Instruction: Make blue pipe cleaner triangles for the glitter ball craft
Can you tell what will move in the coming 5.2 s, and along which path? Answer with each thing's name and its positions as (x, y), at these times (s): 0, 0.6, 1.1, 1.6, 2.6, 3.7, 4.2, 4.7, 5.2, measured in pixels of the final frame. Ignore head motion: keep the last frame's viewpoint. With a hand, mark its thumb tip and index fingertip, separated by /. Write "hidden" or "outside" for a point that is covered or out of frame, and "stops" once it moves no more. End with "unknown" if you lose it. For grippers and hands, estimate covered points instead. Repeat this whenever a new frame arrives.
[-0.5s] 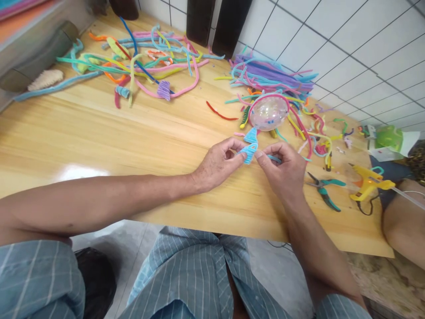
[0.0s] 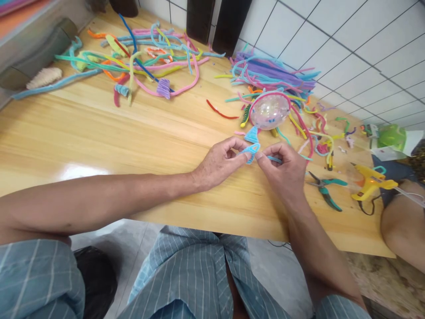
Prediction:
blue pipe cleaner triangle: (250, 153) (249, 159) (249, 160) (248, 162) (248, 164) (249, 166) (250, 170) (252, 176) (254, 179)
short blue pipe cleaner offcut: (274, 159) (304, 173) stops
left hand: (260, 154)/(250, 154) (257, 153)/(248, 157) (262, 153)/(247, 159) (253, 150)/(244, 158) (262, 152)/(247, 159) (266, 158)/(250, 162) (268, 159)/(251, 166) (270, 167)/(255, 174) (269, 169)/(255, 173)
right hand: (257, 153)/(263, 158) (255, 154)/(258, 159) (254, 154)/(259, 161) (256, 155)/(258, 161) (254, 158)/(258, 164) (254, 161)/(257, 164) (256, 165)/(257, 166) (255, 173)/(255, 163) (259, 174)/(257, 167)

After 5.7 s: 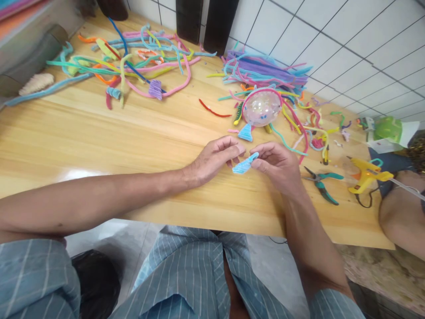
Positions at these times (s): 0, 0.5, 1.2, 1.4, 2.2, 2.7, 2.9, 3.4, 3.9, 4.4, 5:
blue pipe cleaner triangle: (244, 165) (244, 159) (242, 156) (241, 157) (241, 157) (238, 158) (237, 158) (239, 159) (245, 160) (254, 151) (274, 138)
left hand: (252, 147)/(242, 157) (257, 162)/(247, 160) (256, 156)/(245, 155) (255, 152)/(246, 156) (258, 158)/(248, 157) (248, 147)/(239, 155) (249, 148)/(238, 156) (251, 144)/(242, 154) (254, 155)/(240, 159) (240, 130)/(220, 148) (243, 140)/(227, 151)
right hand: (248, 162)/(250, 154) (247, 157)/(247, 146) (247, 156)/(251, 162) (247, 155)/(252, 160) (244, 154)/(251, 160) (247, 157)/(248, 159) (243, 157)/(246, 160) (245, 156)/(251, 162) (250, 158)/(254, 163) (264, 151)/(266, 156) (291, 140)/(288, 145)

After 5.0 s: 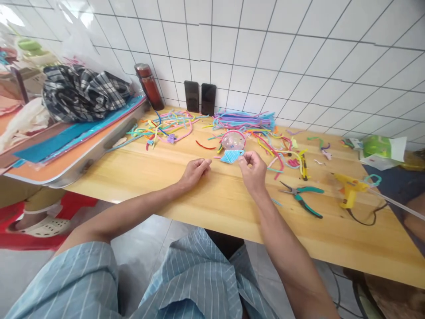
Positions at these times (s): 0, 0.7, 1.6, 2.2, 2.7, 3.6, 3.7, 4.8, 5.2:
blue pipe cleaner triangle: (230, 157) (229, 160) (227, 160) (227, 160) (218, 163) (214, 173) (213, 172) (216, 168) (212, 163)
left hand: (215, 160)/(209, 169) (199, 146)/(199, 148) (221, 166)/(219, 169) (203, 157)/(201, 160) (216, 160)/(214, 160) (221, 164)/(216, 170) (220, 163)/(215, 170) (219, 171)/(224, 166) (218, 164)/(221, 164)
right hand: (240, 157)/(242, 161) (236, 161)/(237, 165) (234, 163)/(234, 167) (234, 163)/(235, 167) (221, 164)/(226, 169) (218, 171)/(222, 174) (217, 171)/(222, 173) (217, 166)/(223, 163) (219, 169)/(221, 166)

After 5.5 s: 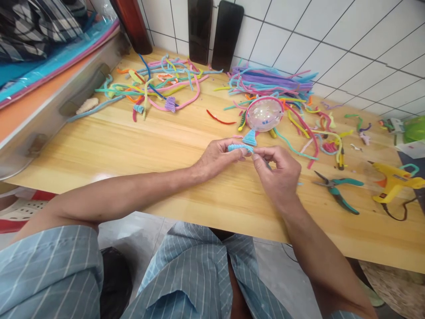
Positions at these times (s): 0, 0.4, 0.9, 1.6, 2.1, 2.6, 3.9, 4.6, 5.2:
blue pipe cleaner triangle: (240, 148) (239, 149) (239, 152) (239, 156) (241, 157) (242, 158) (240, 161) (243, 165) (243, 163)
left hand: (253, 151)/(248, 154) (253, 152)/(247, 153) (254, 151)/(248, 153) (251, 146)/(244, 151) (253, 149)/(246, 153) (255, 151)/(245, 155) (253, 148)/(244, 156) (257, 154)/(247, 163) (257, 150)/(248, 157)
right hand: (255, 154)/(252, 154) (254, 154)/(247, 154) (254, 154)/(246, 154) (251, 155)/(251, 156) (245, 154)/(250, 156) (246, 153)/(252, 158) (248, 159)/(251, 159) stops

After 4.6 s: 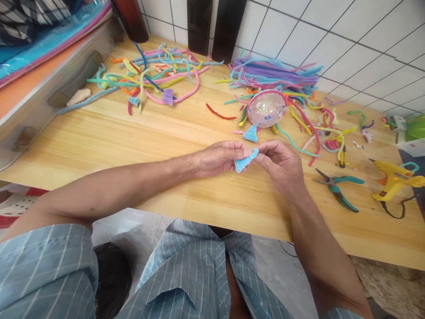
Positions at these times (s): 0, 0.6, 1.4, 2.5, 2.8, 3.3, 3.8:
left hand: (259, 150)/(248, 160) (259, 147)/(249, 154) (258, 152)/(249, 151) (259, 151)/(250, 153) (259, 152)/(250, 153) (254, 145)/(245, 152) (257, 145)/(245, 154)

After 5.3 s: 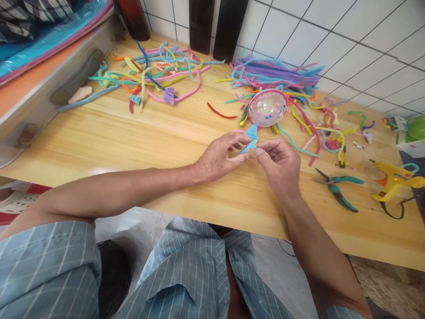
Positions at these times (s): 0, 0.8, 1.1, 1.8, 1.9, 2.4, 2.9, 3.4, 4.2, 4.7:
blue pipe cleaner triangle: (248, 148) (243, 146) (243, 153) (240, 155) (240, 154) (241, 156) (240, 158) (244, 164) (241, 149) (243, 149)
left hand: (252, 156)/(252, 144) (256, 149)/(251, 149) (257, 150)/(250, 151) (252, 143)/(247, 147) (252, 138)/(247, 146) (255, 145)/(249, 150) (257, 146)/(247, 153) (261, 153)/(249, 159) (251, 152)/(254, 150) (254, 146)/(249, 150)
right hand: (253, 149)/(257, 149) (249, 151)/(252, 151) (249, 150)/(251, 151) (242, 151)/(255, 146) (244, 150)/(255, 145) (245, 150)/(253, 146) (248, 152)/(250, 151) (249, 156)/(254, 154) (245, 152)/(250, 143) (246, 151)/(256, 145)

